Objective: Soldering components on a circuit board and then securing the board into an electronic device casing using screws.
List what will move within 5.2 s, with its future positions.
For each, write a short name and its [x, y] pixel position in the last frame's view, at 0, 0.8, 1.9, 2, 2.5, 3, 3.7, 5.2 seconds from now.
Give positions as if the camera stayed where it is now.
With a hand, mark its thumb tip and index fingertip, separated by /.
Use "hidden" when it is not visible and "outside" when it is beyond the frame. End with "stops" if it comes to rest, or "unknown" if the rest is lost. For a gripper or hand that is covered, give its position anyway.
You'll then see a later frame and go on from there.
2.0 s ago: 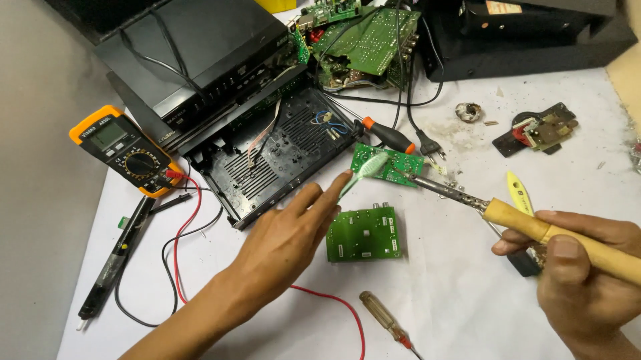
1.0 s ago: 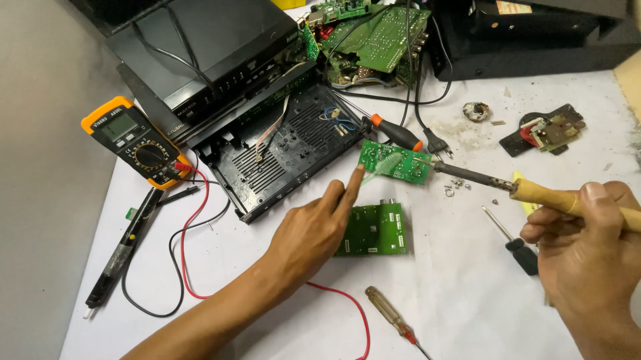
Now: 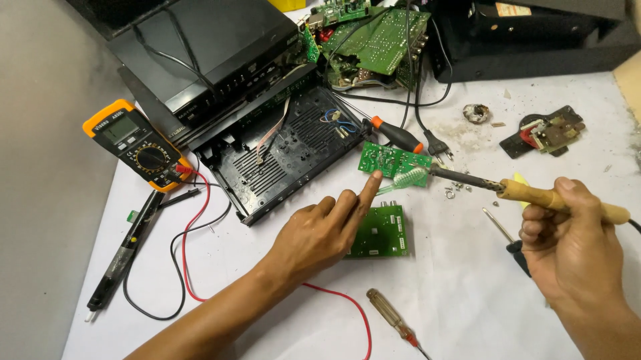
green toothbrush: [391, 186] [342, 150] [352, 166] [344, 164] [337, 156] [337, 162] [345, 158] [163, 246]
wooden-handled soldering iron: [518, 190] [505, 184] [476, 201] [482, 197] [461, 207] [449, 211] [443, 218] [508, 180]
left hand: [336, 203]/[371, 174] [328, 186]/[332, 148] [309, 205]/[338, 161] [305, 204]/[329, 159] [304, 201]/[327, 154] [307, 203]/[327, 158] [301, 202]/[330, 155] [126, 176]/[104, 166]
right hand: [566, 180]/[557, 194] [544, 195]/[535, 191] [506, 225]/[513, 211] [511, 226]/[515, 212] [484, 248]/[486, 226] [473, 257]/[458, 237] [490, 262]/[460, 247] [515, 217]/[513, 203]

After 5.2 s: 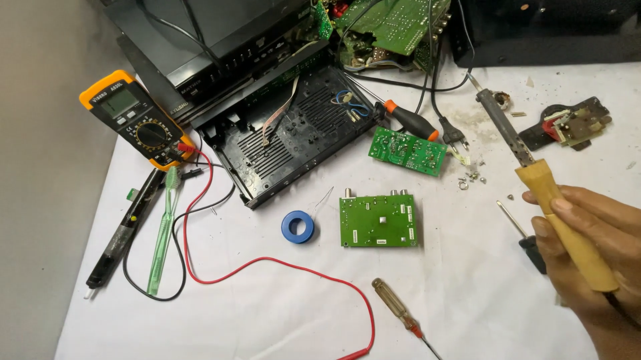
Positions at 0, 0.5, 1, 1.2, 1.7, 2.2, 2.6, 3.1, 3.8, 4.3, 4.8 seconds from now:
wooden-handled soldering iron: [535, 174] [515, 173] [510, 153] [499, 154] [494, 161] [511, 163] [554, 161] [561, 135] [508, 110] hidden hidden
right hand: [541, 213]/[537, 198] [540, 228]/[555, 197] [543, 226]/[561, 201] [527, 203]/[525, 184] [539, 217]/[554, 197] [545, 225]/[563, 203] [566, 220]/[586, 198] outside/[625, 186] [640, 185]/[621, 183] unknown

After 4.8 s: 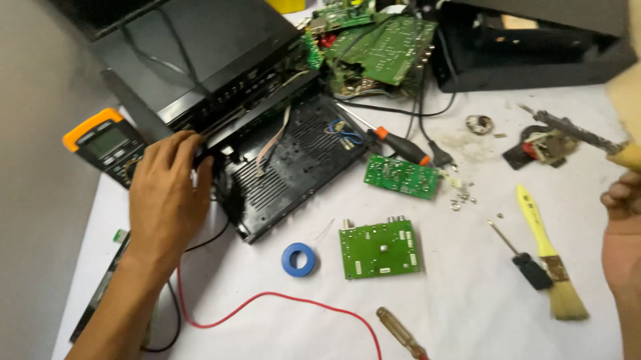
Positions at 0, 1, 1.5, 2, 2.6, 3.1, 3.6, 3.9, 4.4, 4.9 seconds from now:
wooden-handled soldering iron: hidden [592, 175] [576, 172] stops
narrow green circuit board: [402, 177] [402, 177] [402, 177] [402, 177] [402, 177] [402, 177] [405, 122] [398, 131] stops
wide green circuit board with metal jacks: [379, 249] [379, 249] [379, 249] [379, 249] [378, 248] [392, 206] [374, 147] stops
open black device casing: [283, 158] [288, 171] [284, 177] [289, 186] [276, 179] [246, 177] [272, 169] [261, 156] [245, 162] [277, 149]
short black-handled screwdriver: [521, 259] [521, 259] [521, 259] [501, 264] [426, 281] [426, 232] [398, 175] [436, 186] [437, 151] [375, 270]
left hand: [210, 161]/[201, 138] [214, 174]/[217, 151] [217, 168]/[221, 151] [237, 173]/[232, 175] [220, 172]/[215, 169] [171, 161]/[164, 150] [212, 174]/[222, 192] [213, 214]/[221, 240] [244, 235]/[246, 256] [282, 236]/[286, 249]

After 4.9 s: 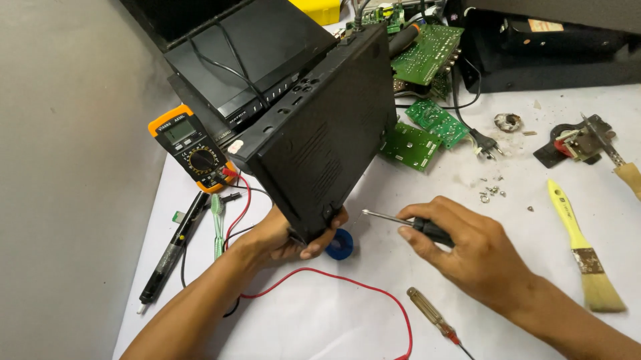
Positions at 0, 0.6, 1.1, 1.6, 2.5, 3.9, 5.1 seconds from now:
short black-handled screwdriver: [416, 224] [376, 223] [382, 225] [386, 218] [389, 223] [384, 217] [384, 216]
left hand: [325, 216]/[328, 227] [334, 208]/[341, 226] [335, 208]/[342, 224] [336, 212]/[343, 227] [336, 214]/[342, 225] stops
right hand: [404, 233]/[401, 217] [369, 230]/[364, 218] [373, 222]/[371, 236] [374, 226]/[379, 200] [378, 225]/[372, 209] stops

